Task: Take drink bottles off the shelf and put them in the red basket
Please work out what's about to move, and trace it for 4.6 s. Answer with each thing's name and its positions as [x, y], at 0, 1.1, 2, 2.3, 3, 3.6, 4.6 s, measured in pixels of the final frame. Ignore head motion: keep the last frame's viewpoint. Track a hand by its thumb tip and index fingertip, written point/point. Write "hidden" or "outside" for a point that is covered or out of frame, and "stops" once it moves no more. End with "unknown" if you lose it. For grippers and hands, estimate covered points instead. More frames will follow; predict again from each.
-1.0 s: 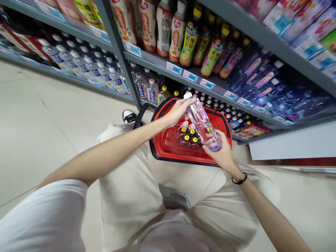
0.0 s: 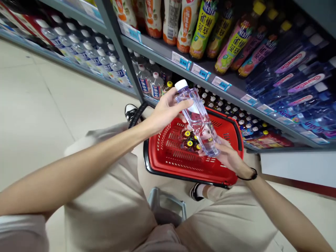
clear purple-tinted Ganten water bottle: [197, 119] [198, 126] [197, 126] [197, 127] [196, 126] [195, 125] [201, 126]
left hand: [196, 101]/[191, 95] [199, 92]/[195, 101] [200, 95]/[194, 104] [199, 95]/[194, 104] [200, 95]/[194, 104] [196, 95]/[192, 105] [195, 85]/[201, 95]
right hand: [213, 144]/[205, 138] [200, 172]/[196, 158] [198, 172]/[194, 157] [197, 172]/[194, 158] [196, 172]/[194, 156] [196, 170]/[196, 153] [215, 147]/[202, 148]

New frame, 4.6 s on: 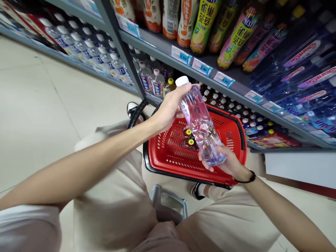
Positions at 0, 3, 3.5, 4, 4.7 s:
clear purple-tinted Ganten water bottle: [201, 124] [201, 174] [201, 175] [193, 152] [179, 127]
left hand: [193, 80]/[200, 91] [223, 165]/[207, 140] [222, 164]/[208, 141] [204, 151]/[195, 130] [177, 129]/[181, 118]

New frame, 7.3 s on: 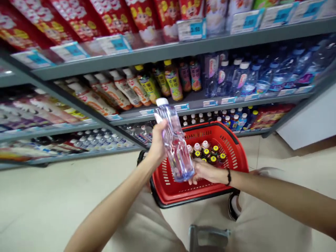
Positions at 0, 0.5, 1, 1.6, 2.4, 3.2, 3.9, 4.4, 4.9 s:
clear purple-tinted Ganten water bottle: [175, 141] [182, 160] [184, 159] [177, 169] [170, 175] [170, 177] [173, 175] [160, 154] [163, 154]
left hand: [167, 118]/[177, 124] [187, 155]/[183, 146] [187, 152]/[183, 149] [183, 150]/[183, 149] [160, 162]/[166, 159] [166, 163]/[169, 161] [169, 161]/[171, 161] [140, 142]/[146, 145] [143, 143]/[146, 146]
right hand: [185, 164]/[183, 172] [184, 158]/[176, 175] [192, 158]/[187, 169] unknown

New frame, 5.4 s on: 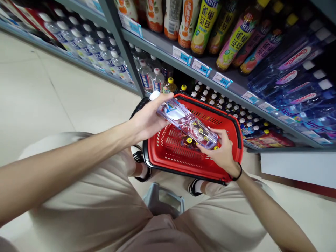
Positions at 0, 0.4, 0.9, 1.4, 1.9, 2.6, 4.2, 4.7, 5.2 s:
clear purple-tinted Ganten water bottle: [186, 121] [182, 119] [184, 120] [188, 124] [182, 129] hidden [175, 128] stops
clear purple-tinted Ganten water bottle: hidden hidden hidden hidden hidden hidden [277, 79] [286, 78] outside
left hand: [175, 94]/[175, 99] [171, 87]/[175, 93] [169, 85]/[177, 94] [177, 91]/[174, 100] [188, 122]/[180, 116] unknown
right hand: [198, 146]/[210, 132] [197, 148]/[204, 138] [206, 137]/[193, 150] [206, 136]/[195, 160] [202, 162]/[206, 163] [206, 161]/[209, 162] [294, 52]/[299, 53] [283, 67]/[288, 69] [308, 100]/outside

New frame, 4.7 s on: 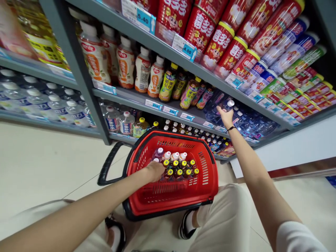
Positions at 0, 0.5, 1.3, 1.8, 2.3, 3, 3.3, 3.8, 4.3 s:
clear purple-tinted Ganten water bottle: [222, 111] [239, 132] [193, 163] [187, 154] [172, 152] [165, 154] [165, 153] [169, 151] [173, 151]
left hand: [158, 175]/[159, 176] [175, 177]/[176, 170] [192, 187]/[188, 173] [194, 173]/[193, 160] [160, 125]/[175, 131] [148, 121]/[170, 133] [150, 122]/[170, 133] [158, 122]/[172, 130] [167, 129]/[170, 135]
right hand: [218, 106]/[221, 106] [228, 130]/[242, 123] [197, 151]/[193, 152] [188, 159]/[177, 168] [182, 163]/[173, 174] [178, 168]/[172, 172] [174, 176]/[172, 171] [181, 168]/[172, 174] [187, 159]/[179, 175]

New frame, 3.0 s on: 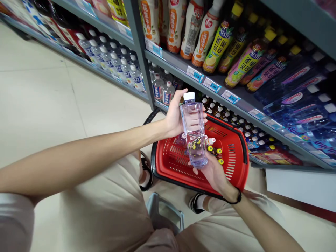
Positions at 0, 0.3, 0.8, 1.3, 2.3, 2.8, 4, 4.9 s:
clear purple-tinted Ganten water bottle: [194, 131] [195, 131] [199, 130] [204, 131] [200, 125] [202, 125] [201, 128] [209, 139]
left hand: [185, 87]/[206, 109] [187, 88]/[206, 109] [196, 89]/[210, 107] [205, 101]/[205, 111] [199, 100]/[198, 103] [201, 102]/[199, 104] [206, 104]/[202, 108] [216, 135]/[209, 120]
right hand: [204, 152]/[196, 153] [197, 158]/[197, 152] [207, 154]/[196, 155] [218, 146]/[203, 160] [213, 151]/[214, 139] [210, 152]/[219, 137] [212, 146]/[204, 149] [207, 158]/[201, 162]

